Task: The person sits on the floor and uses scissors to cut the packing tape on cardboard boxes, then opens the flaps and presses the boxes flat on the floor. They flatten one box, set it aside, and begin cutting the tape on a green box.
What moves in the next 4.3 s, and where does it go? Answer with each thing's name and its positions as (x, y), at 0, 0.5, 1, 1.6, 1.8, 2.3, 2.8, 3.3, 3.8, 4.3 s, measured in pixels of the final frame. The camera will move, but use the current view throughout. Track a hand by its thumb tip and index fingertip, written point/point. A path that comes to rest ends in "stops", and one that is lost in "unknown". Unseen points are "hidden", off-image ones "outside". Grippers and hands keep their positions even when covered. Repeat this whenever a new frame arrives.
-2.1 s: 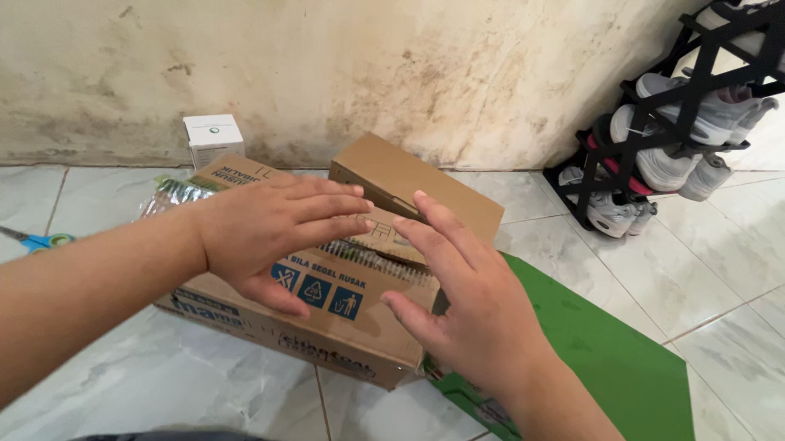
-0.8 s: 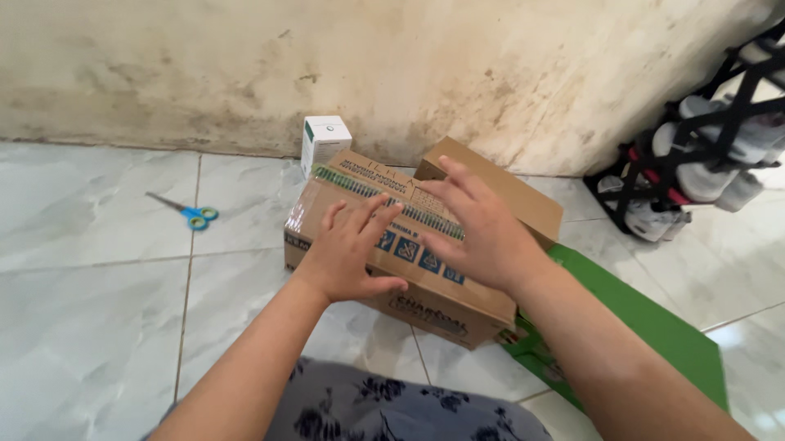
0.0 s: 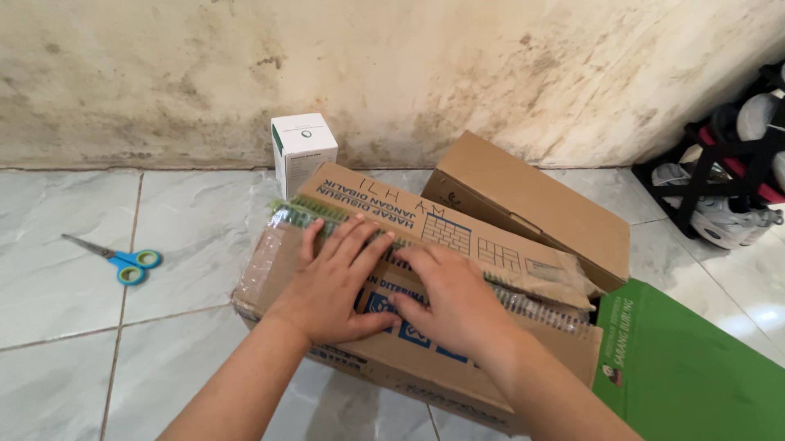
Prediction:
large brown Mama Lime cardboard box: (417, 294) (400, 355) (393, 331) (403, 312) (399, 300) (406, 269) (418, 270) (412, 287) (416, 292) (406, 298)
left hand: (396, 320)/(385, 236) outside/(288, 409) (335, 409)/(322, 368) (406, 297)/(415, 252) (428, 250)/(438, 185) (449, 228)/(452, 158) (407, 204)/(447, 159) (286, 195)/(289, 141) (286, 254)/(278, 181) (353, 279)/(384, 224)
right hand: (396, 302)/(400, 256) outside/(348, 415) (367, 436)/(377, 368) (447, 320)/(455, 260) (477, 289)/(482, 220) (488, 250)/(490, 177) (517, 253)/(502, 188) (621, 295)/(609, 262) (565, 327)/(601, 282) (567, 352)/(602, 295)

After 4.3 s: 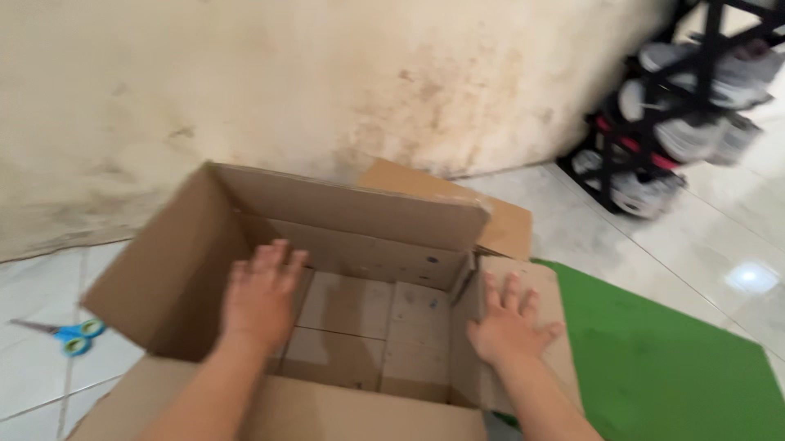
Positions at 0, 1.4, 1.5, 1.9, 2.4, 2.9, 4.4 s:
large brown Mama Lime cardboard box: (343, 312) (383, 319) (380, 313) (371, 285) (333, 249) (351, 245) (420, 235)
left hand: (276, 297)/(296, 249) (179, 349)/(63, 333) (172, 351)/(164, 352) (136, 283)/(132, 265) (73, 151)/(106, 176) (178, 272)/(147, 153) (356, 260)/(373, 169)
right hand: (469, 326)/(490, 273) (173, 428)/(235, 363) outside/(231, 376) outside/(186, 317) outside/(213, 231) outside/(328, 214) (440, 305)/(462, 224)

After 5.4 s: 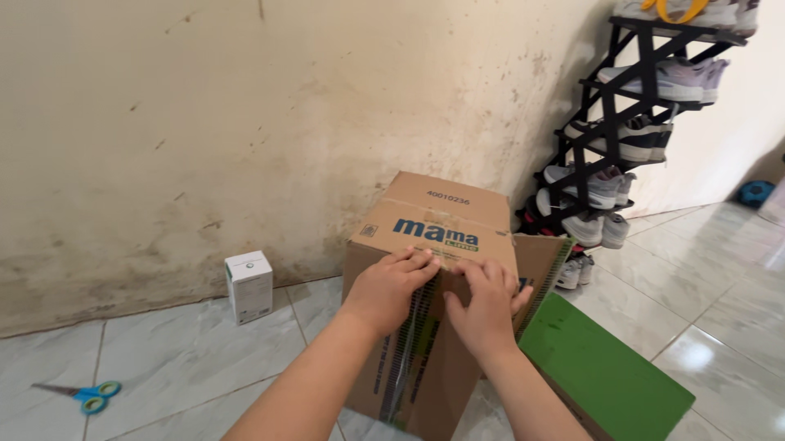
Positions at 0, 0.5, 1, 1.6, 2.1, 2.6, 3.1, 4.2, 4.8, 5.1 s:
large brown Mama Lime cardboard box: (429, 306) (439, 312) (492, 298) (492, 298) (492, 298) (492, 298) (401, 343) (412, 315) (416, 304) (426, 317)
blue-handled scissors: (81, 393) (81, 393) (81, 393) (81, 393) (75, 429) (148, 367) (463, 331) (446, 303) (532, 337) (533, 348)
left hand: (404, 286)/(434, 262) (388, 301)/(421, 262) (172, 340)/(174, 279) outside/(18, 438) outside (127, 350)/(81, 341) (402, 322)/(379, 293) (389, 304)/(393, 261) (405, 299)/(430, 265) (412, 307)/(430, 278)
right hand: (449, 298)/(456, 273) (421, 303)/(455, 263) (183, 341)/(182, 292) outside/(64, 421) outside/(82, 425) (140, 381)/(130, 358) (483, 351)/(463, 319) (482, 335)/(456, 294) (583, 387)/(553, 329) (575, 389)/(542, 333)

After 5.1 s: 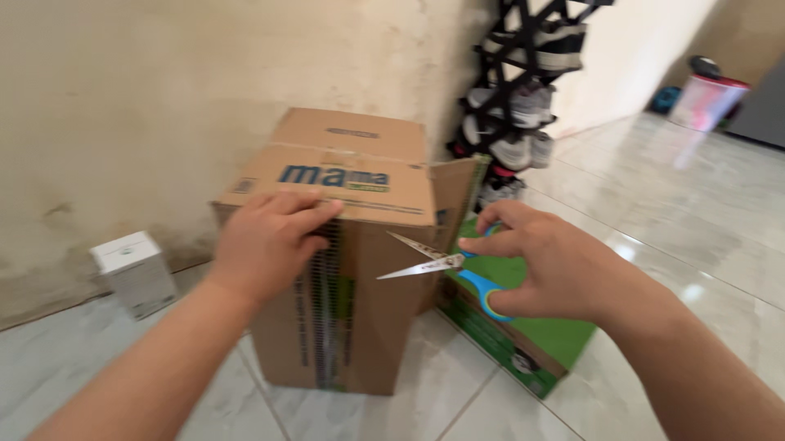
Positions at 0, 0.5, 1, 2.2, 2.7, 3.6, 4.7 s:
blue-handled scissors: (455, 263) (413, 255) (454, 234) (455, 256) (389, 243) (423, 271) (375, 321)
left hand: (320, 243)/(334, 207) (319, 239)/(318, 203) (318, 216)/(319, 200) (346, 223)/(350, 191) (340, 233)/(356, 184) (315, 235)/(354, 190) (363, 232)/(372, 201)
right hand: (496, 298)/(462, 246) (453, 292)/(424, 240) (503, 271)/(462, 226) (493, 294)/(457, 246) (428, 284)/(397, 234) (451, 313)/(422, 257) (372, 324)/(372, 340)

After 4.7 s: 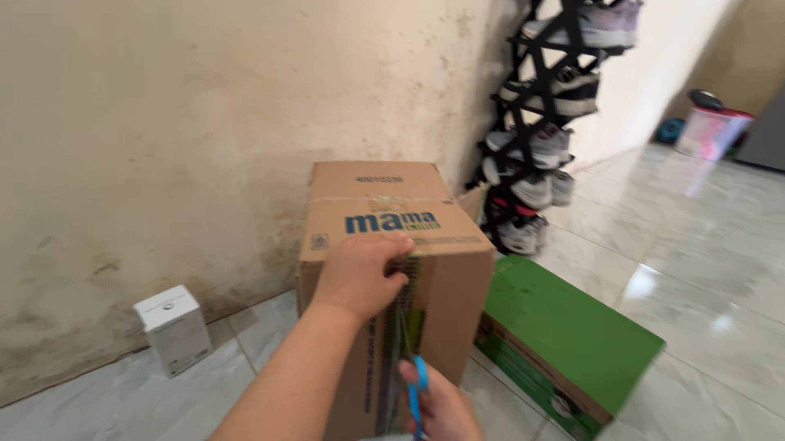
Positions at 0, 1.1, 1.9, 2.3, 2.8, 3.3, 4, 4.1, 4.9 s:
large brown Mama Lime cardboard box: (390, 300) (384, 283) (385, 284) (386, 283) (384, 273) (379, 269) (386, 268) (386, 268) (378, 265)
blue-handled scissors: (412, 364) (404, 399) (395, 364) (400, 350) (393, 373) (396, 358) (389, 360) (386, 382) (393, 391)
left hand: (402, 277)/(409, 247) (386, 273)/(401, 232) (384, 300)/(400, 238) (385, 283)/(404, 237) (383, 293)/(402, 228) (383, 295)/(397, 230) (393, 304)/(395, 232) (395, 305)/(396, 231) (377, 322)/(372, 247)
right hand: (409, 367)/(409, 384) (403, 424)/(391, 408) (389, 367)/(392, 383) (393, 353)/(393, 377) (387, 385)/(383, 380) (392, 364)/(385, 372) (378, 377)/(382, 386) (376, 398)/(378, 402) (389, 422)/(387, 378)

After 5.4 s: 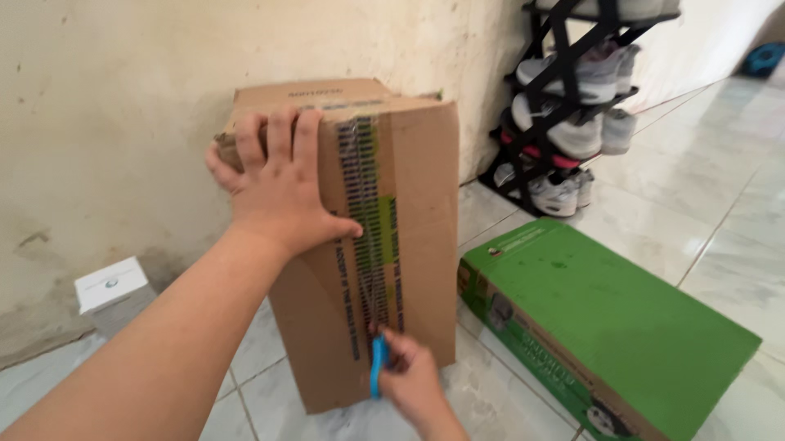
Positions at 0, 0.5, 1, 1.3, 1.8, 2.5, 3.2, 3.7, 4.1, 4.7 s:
large brown Mama Lime cardboard box: (350, 239) (346, 236) (346, 238) (350, 246) (354, 237) (354, 230) (360, 238) (370, 235) (381, 243) (362, 239)
blue-handled scissors: (377, 341) (373, 312) (370, 285) (395, 291) (376, 297) (387, 295) (396, 320) (388, 337) (467, 274) (433, 265)
left hand: (360, 232)/(315, 113) (314, 197)/(307, 120) (313, 212)/(307, 131) (321, 240)/(316, 149) (339, 255)/(325, 123) (335, 265)/(313, 121) (369, 270)/(341, 149) (370, 282)/(355, 165) (381, 291)/(359, 180) (374, 278)/(290, 183)
right hand: (366, 372)/(370, 327) (356, 346)/(374, 307) (344, 312)/(359, 282) (383, 309)/(395, 320) (351, 338)/(374, 294) (365, 325)/(374, 299) (377, 349)/(396, 308) (349, 378)/(378, 332) (423, 309)/(445, 269) (386, 279)/(451, 239)

